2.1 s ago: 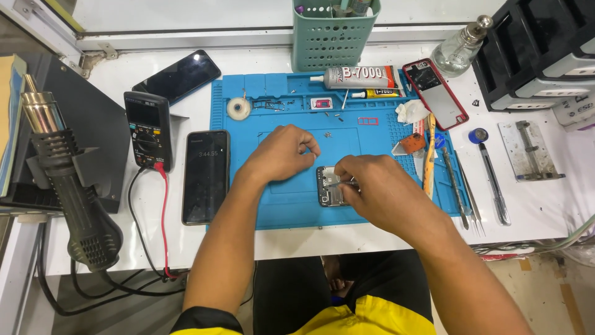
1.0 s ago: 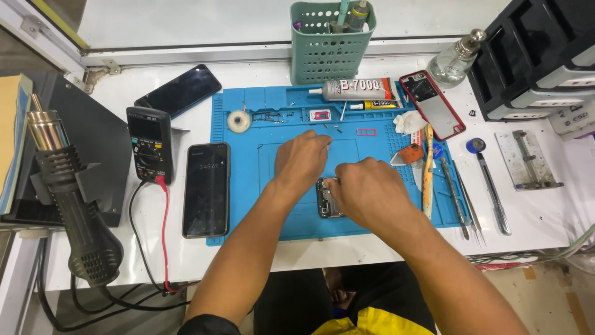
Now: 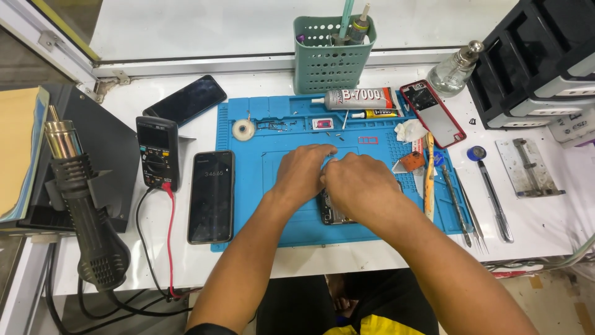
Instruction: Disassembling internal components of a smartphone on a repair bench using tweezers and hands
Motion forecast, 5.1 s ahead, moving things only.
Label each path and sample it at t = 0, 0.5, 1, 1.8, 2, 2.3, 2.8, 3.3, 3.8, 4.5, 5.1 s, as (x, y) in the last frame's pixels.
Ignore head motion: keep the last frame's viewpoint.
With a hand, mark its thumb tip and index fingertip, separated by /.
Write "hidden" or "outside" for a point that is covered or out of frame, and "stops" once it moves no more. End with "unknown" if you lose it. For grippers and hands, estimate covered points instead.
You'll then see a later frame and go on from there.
left hand: (324, 171)/(336, 154) (322, 167)/(333, 153) (326, 165)/(334, 153) (323, 155)/(325, 152) (323, 154)/(322, 151) (320, 151)/(320, 149) (321, 152)/(322, 150) (321, 151)/(322, 152) (311, 186)/(320, 187) (314, 195)/(321, 195) (315, 198)/(320, 198)
right hand: (341, 182)/(345, 174) (335, 187)/(344, 183) (328, 185)/(341, 178) (345, 188)/(340, 187) (338, 193)/(327, 188) (333, 190)/(333, 185) (343, 186)/(343, 190) (336, 185)/(343, 182) (340, 193)/(338, 178) (339, 196)/(331, 185) (344, 196)/(336, 185)

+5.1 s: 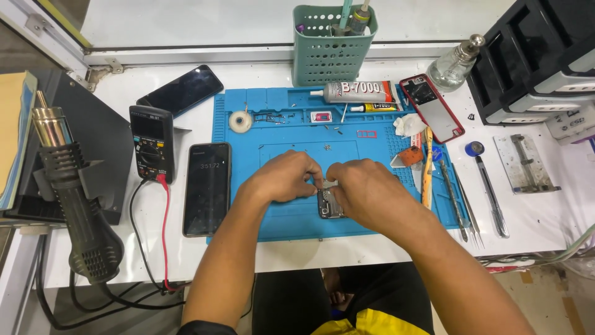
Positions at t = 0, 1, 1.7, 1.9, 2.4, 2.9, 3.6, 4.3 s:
metal tweezers: (333, 185) (339, 184) (349, 179) (349, 179) (348, 177) hidden hidden hidden
left hand: (313, 191)/(317, 191) (313, 192)/(318, 188) (306, 167)/(307, 172) (300, 160)/(304, 168) (310, 154)/(316, 156) (324, 148)/(328, 146) (321, 158)/(328, 138) (320, 160)/(327, 139)
right hand: (342, 189)/(334, 178) (344, 188)/(339, 178) (348, 182)/(342, 173) (347, 181)/(341, 171) (342, 178)/(341, 177) (333, 174)/(347, 183) (332, 179)/(331, 175) (328, 178)/(326, 173)

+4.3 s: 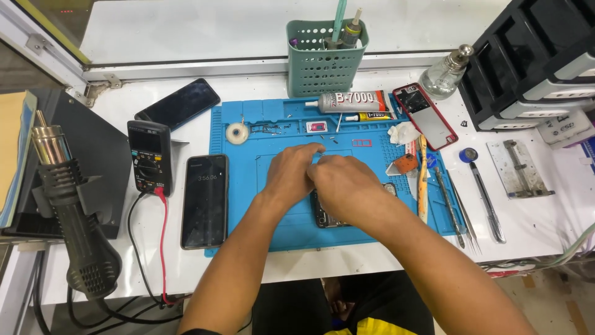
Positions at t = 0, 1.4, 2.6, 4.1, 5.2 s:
left hand: (317, 169)/(323, 149) (315, 162)/(315, 155) (313, 194)/(316, 191) (310, 195)/(316, 192) (308, 196)/(316, 192)
right hand: (324, 188)/(322, 183) (331, 187)/(326, 178) (337, 173)/(344, 175) (333, 189)/(324, 178) (336, 192)/(326, 181)

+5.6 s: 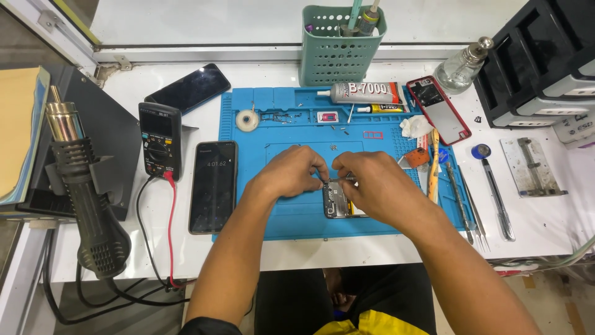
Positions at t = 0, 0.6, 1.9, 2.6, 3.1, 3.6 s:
metal tweezers: (344, 180) (346, 179) (423, 186) (421, 187) (425, 183) (423, 151)
left hand: (318, 187)/(325, 184) (319, 186)/(326, 184) (328, 147)/(334, 147) (331, 149)/(334, 141) stops
right hand: (348, 183)/(338, 172) (350, 184)/(341, 170) (422, 190)/(418, 182) (420, 216)/(409, 198) (436, 217)/(425, 196) (431, 176)/(420, 161)

